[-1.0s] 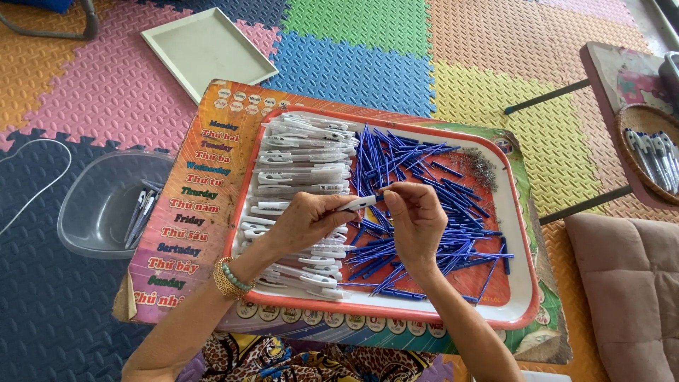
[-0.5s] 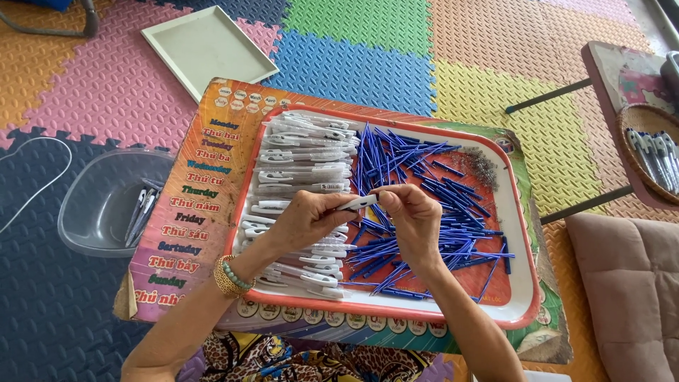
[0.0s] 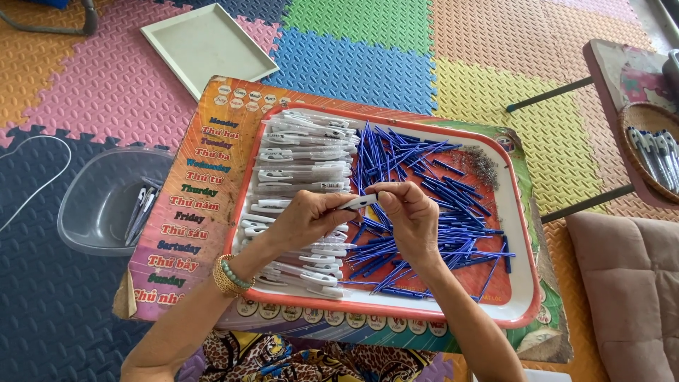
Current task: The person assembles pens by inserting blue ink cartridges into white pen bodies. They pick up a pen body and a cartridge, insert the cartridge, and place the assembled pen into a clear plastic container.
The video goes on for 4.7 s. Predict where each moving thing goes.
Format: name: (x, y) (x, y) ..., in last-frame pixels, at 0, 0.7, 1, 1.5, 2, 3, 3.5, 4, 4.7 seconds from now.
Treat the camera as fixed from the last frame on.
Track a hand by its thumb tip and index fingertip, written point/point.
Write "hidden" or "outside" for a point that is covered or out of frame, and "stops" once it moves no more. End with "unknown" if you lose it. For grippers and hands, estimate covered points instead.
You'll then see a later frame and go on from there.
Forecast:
white pen with blue insert: (354, 203) (351, 199) (342, 185) (115, 174) hidden hidden hidden hidden hidden
blue ink cartridge: hidden hidden hidden hidden (375, 187) (475, 163) (477, 171) (449, 182) (391, 204)
left hand: (352, 213)/(365, 199) (353, 210)/(364, 196) (333, 196)/(344, 186) (122, 179)/(120, 162) (138, 226)/(143, 221) outside unknown
right hand: (378, 191)/(372, 192) (381, 195)/(372, 181) (401, 188)/(391, 168) (361, 199)/(364, 191) (376, 203)/(376, 185) (465, 180)/(460, 174) (478, 189)/(478, 183) (468, 201)/(468, 195) (396, 208)/(399, 199)

